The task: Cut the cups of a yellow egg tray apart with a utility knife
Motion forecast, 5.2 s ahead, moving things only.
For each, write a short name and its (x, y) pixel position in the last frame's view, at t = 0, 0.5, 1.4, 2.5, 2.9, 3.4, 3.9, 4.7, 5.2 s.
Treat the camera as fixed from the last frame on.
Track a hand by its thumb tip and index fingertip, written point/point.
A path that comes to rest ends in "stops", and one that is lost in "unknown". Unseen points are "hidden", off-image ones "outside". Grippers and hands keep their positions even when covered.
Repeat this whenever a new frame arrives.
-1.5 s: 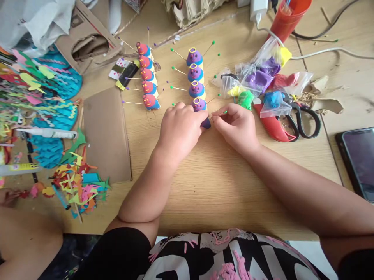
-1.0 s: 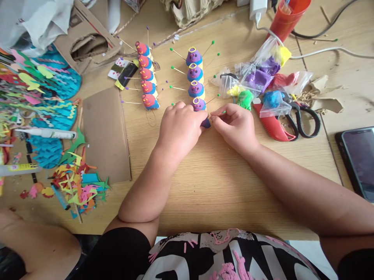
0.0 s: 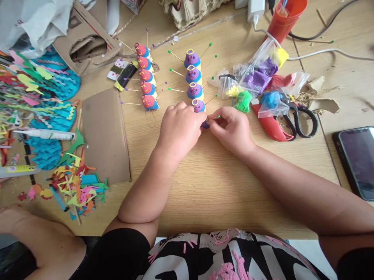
left hand: (199, 123)/(202, 125) (198, 125)/(200, 124) (199, 124)/(200, 124) (200, 124)/(201, 122) (200, 122)/(202, 121) (200, 123)/(202, 122) (200, 124)/(203, 120) (201, 125)/(200, 115) unknown
right hand: (211, 122)/(209, 122) (208, 120)/(209, 121) (206, 119)/(209, 121) (208, 122)/(211, 126) (209, 122)/(211, 125) (208, 123)/(208, 127) (207, 121)/(210, 124) (215, 127)/(216, 111) (218, 123)/(221, 106)

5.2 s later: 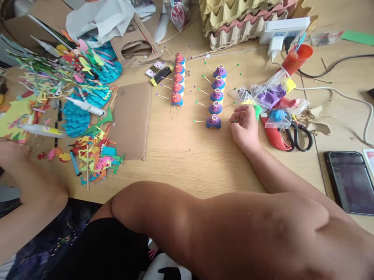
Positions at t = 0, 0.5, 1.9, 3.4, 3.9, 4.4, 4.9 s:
right hand: (231, 126)/(236, 113) (232, 125)/(239, 111) (214, 107)/(213, 97) (202, 102)/(199, 94) (198, 80)/(198, 78) (187, 86)/(199, 83) (186, 81)/(196, 83)

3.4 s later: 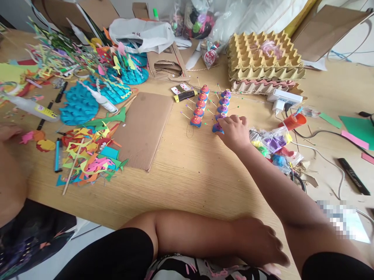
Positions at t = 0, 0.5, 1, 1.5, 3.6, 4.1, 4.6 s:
left hand: (277, 262)/(277, 265) (280, 275)/(276, 265) stops
right hand: (219, 131)/(217, 123) (223, 114)/(222, 112) (209, 113)/(218, 114) (209, 110)/(216, 114) (206, 106)/(206, 102) (206, 104)/(206, 103) (207, 104)/(208, 109)

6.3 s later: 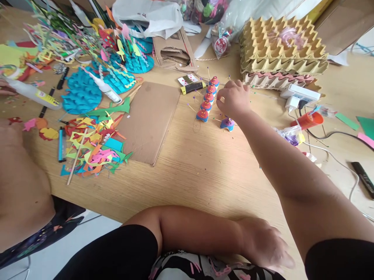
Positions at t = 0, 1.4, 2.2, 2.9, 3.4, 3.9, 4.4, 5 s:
yellow egg tray: (283, 39) (283, 39) (283, 39) (283, 39) (283, 39) (289, 34) (286, 30) (311, 8)
pink string bundle: (289, 36) (289, 36) (289, 36) (289, 36) (289, 36) (295, 28) (299, 25) (326, 2)
right hand: (217, 97)/(218, 101) (231, 130)/(228, 125) (273, 172)/(270, 161) (263, 179)/(257, 170) (268, 176)/(267, 170) (267, 175)/(265, 169) stops

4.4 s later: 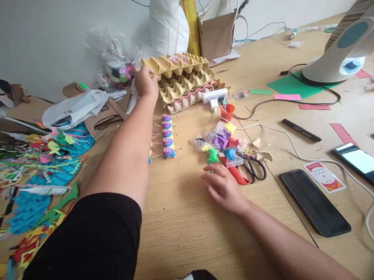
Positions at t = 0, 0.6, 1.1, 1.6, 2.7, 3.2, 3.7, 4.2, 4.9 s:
yellow egg tray: (175, 64) (177, 48) (188, 65) (184, 162) (186, 203) (186, 194) (188, 196) (190, 199) (188, 207)
pink string bundle: (178, 59) (180, 42) (193, 61) (192, 159) (191, 201) (189, 197) (184, 214) (160, 201) (173, 93)
left hand: (157, 81)/(151, 74) (158, 74)/(153, 68) (148, 97)/(144, 91) (109, 259)/(109, 265) outside (186, 240)/(189, 240) (163, 259)/(163, 259) (136, 231)/(127, 213) (151, 66)/(151, 60)
right hand: (207, 182)/(201, 179) (207, 181)/(201, 179) (208, 179)/(202, 173) (233, 168)/(210, 170) (212, 187)/(204, 172) stops

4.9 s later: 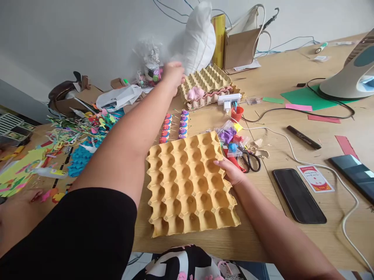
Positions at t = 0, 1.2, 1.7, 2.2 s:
yellow egg tray: (191, 184) (191, 171) (182, 151) (180, 210)
left hand: (183, 72)/(184, 67) (151, 176)/(154, 166) (129, 174)/(135, 172) (117, 193)/(136, 185)
right hand: (214, 163)/(208, 153) (218, 158)/(216, 147) (223, 168)/(226, 150) (229, 195)/(217, 180)

